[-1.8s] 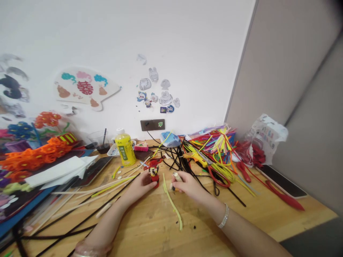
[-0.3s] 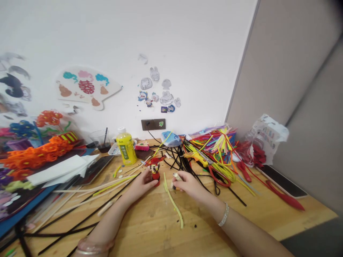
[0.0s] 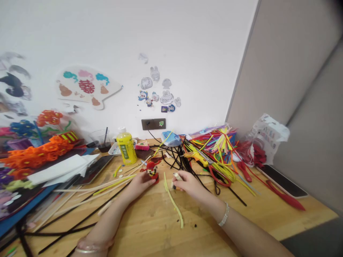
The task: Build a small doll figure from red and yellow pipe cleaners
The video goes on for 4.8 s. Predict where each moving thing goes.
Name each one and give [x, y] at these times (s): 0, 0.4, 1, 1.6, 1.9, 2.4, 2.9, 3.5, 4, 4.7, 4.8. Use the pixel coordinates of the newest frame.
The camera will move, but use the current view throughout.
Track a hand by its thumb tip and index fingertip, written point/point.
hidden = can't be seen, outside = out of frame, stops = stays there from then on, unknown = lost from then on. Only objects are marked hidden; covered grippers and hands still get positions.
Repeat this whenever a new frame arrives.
small red pipe cleaner doll: [152, 171] [152, 169] [152, 168] [151, 168] [151, 167] [151, 166] [151, 167] [151, 165] [155, 160] [126, 158] [127, 158]
left hand: [157, 180]/[157, 172] [156, 178]/[156, 171] [156, 178]/[155, 171] [155, 177]/[154, 170] [154, 176]/[153, 168] [153, 175]/[153, 167] [154, 176]/[153, 169] [155, 174]/[153, 168] [155, 168]/[154, 163] [132, 165]/[132, 162] [132, 165]/[132, 162]

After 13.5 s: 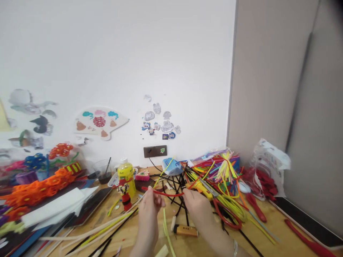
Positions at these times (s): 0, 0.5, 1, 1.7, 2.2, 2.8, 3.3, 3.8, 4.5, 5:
red pipe cleaner: [169, 196] [181, 208] [172, 239] [182, 246] [170, 211] [163, 212] [148, 205] [160, 211] [158, 210] [157, 211]
left hand: [153, 186]/[159, 196] [156, 196]/[164, 204] [163, 203]/[167, 200] [170, 206]/[170, 203] [171, 206]/[171, 207] [157, 200]/[157, 206] [135, 192]/[134, 197] [153, 197]/[153, 203] [149, 197]/[148, 202] [146, 196]/[144, 202]
right hand: [188, 194]/[183, 192] [199, 179]/[198, 178] [169, 211]/[171, 213] [169, 212]/[169, 222] [170, 210]/[171, 223] [172, 220]/[171, 224] [177, 216]/[175, 218] [170, 222]/[170, 223] [172, 221]/[169, 220] [173, 222]/[165, 216]

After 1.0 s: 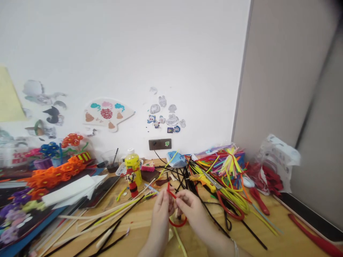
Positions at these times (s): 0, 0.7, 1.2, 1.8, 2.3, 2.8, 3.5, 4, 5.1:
red pipe cleaner: [177, 224] [186, 230] [175, 199] [169, 200] [154, 193] [166, 199] [163, 198] [162, 198] [181, 209]
left hand: [168, 191]/[172, 189] [175, 194]/[175, 192] [176, 194]/[176, 196] [163, 188]/[163, 194] [142, 181]/[141, 185] [159, 186]/[159, 191] [155, 185]/[154, 190] [152, 185]/[150, 190] [181, 200]/[179, 213]
right hand: [175, 199]/[175, 201] [174, 200]/[174, 209] [175, 198]/[176, 209] [176, 208]/[176, 211] [181, 205]/[179, 206] [174, 209]/[175, 210] [176, 208]/[173, 208] [177, 209]/[170, 203] [183, 204]/[180, 215]

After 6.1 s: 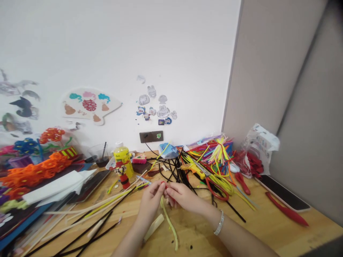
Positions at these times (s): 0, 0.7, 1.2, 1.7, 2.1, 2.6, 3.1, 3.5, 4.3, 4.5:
left hand: [168, 184]/[168, 189] [160, 181]/[160, 184] [158, 182]/[158, 184] [158, 184]/[157, 189] [158, 186]/[158, 190] [159, 186]/[158, 191] [159, 185]/[158, 190] [158, 185]/[157, 191] [158, 182]/[157, 186] [160, 182]/[159, 187]
right hand: [166, 189]/[166, 199] [167, 192]/[167, 196] [167, 190]/[167, 199] [169, 193]/[164, 188] [174, 193]/[170, 196] [175, 195]/[171, 196] [174, 192]/[171, 196] [171, 194]/[171, 199] [170, 188]/[169, 195] [168, 193]/[168, 198]

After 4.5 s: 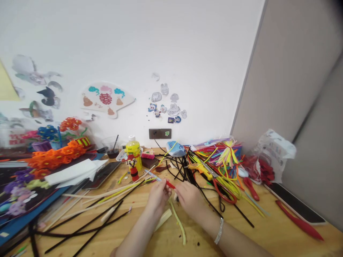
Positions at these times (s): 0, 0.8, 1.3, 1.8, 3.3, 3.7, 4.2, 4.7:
red pipe cleaner: [170, 185] [169, 188] [168, 187] [171, 188] [176, 192] [178, 193] [179, 200] [177, 192]
left hand: [169, 178]/[168, 183] [169, 179]/[165, 188] [170, 180]/[167, 188] [170, 180]/[168, 191] [179, 183]/[175, 196] [179, 184]/[178, 196] [180, 191]/[176, 205] [181, 182]/[177, 196]
right hand: [177, 189]/[176, 194] [173, 194]/[172, 193] [174, 195]/[169, 194] [176, 194]/[172, 196] [178, 186]/[180, 187] [179, 185]/[180, 186] [180, 195]/[181, 191] [179, 186]/[182, 186]

